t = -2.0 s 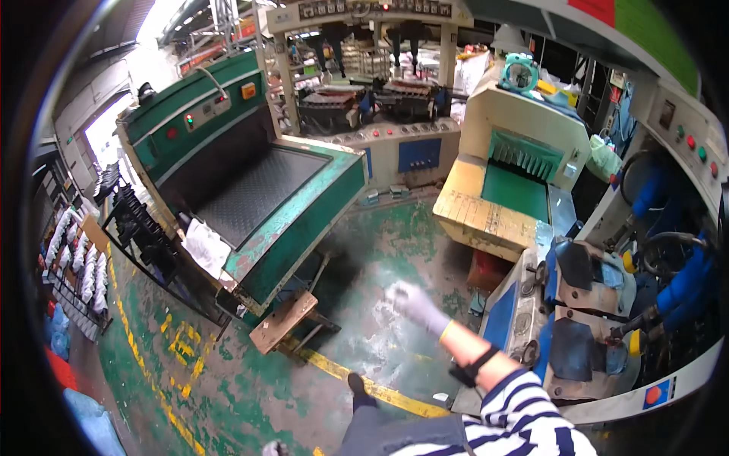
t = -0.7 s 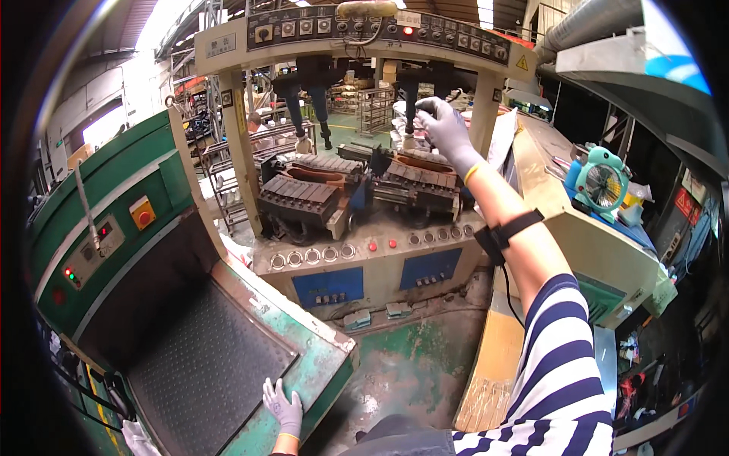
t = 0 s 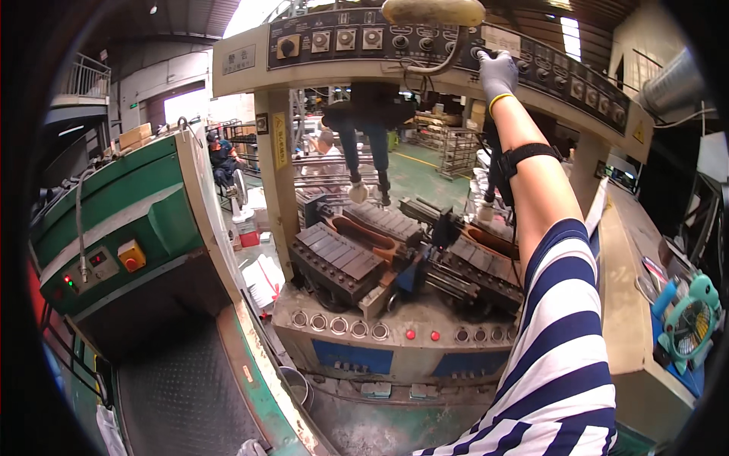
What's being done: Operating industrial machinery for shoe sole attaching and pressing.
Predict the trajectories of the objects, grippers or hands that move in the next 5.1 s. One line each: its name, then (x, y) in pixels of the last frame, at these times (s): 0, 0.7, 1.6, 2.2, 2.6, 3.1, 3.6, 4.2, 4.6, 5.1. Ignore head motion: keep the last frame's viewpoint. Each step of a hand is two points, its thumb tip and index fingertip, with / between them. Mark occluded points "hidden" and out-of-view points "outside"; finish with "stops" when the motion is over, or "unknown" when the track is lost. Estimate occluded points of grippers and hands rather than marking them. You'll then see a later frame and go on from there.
left hand: (254, 443)/(255, 443) (255, 442)/(252, 440) outside outside outside outside unknown
right hand: (477, 49)/(493, 55) (478, 65)/(492, 54) (275, 400)/(293, 390) (279, 398)/(296, 396) (280, 398)/(295, 399) (276, 399)/(294, 399) (277, 396)/(293, 398) (279, 398)/(297, 395) stops

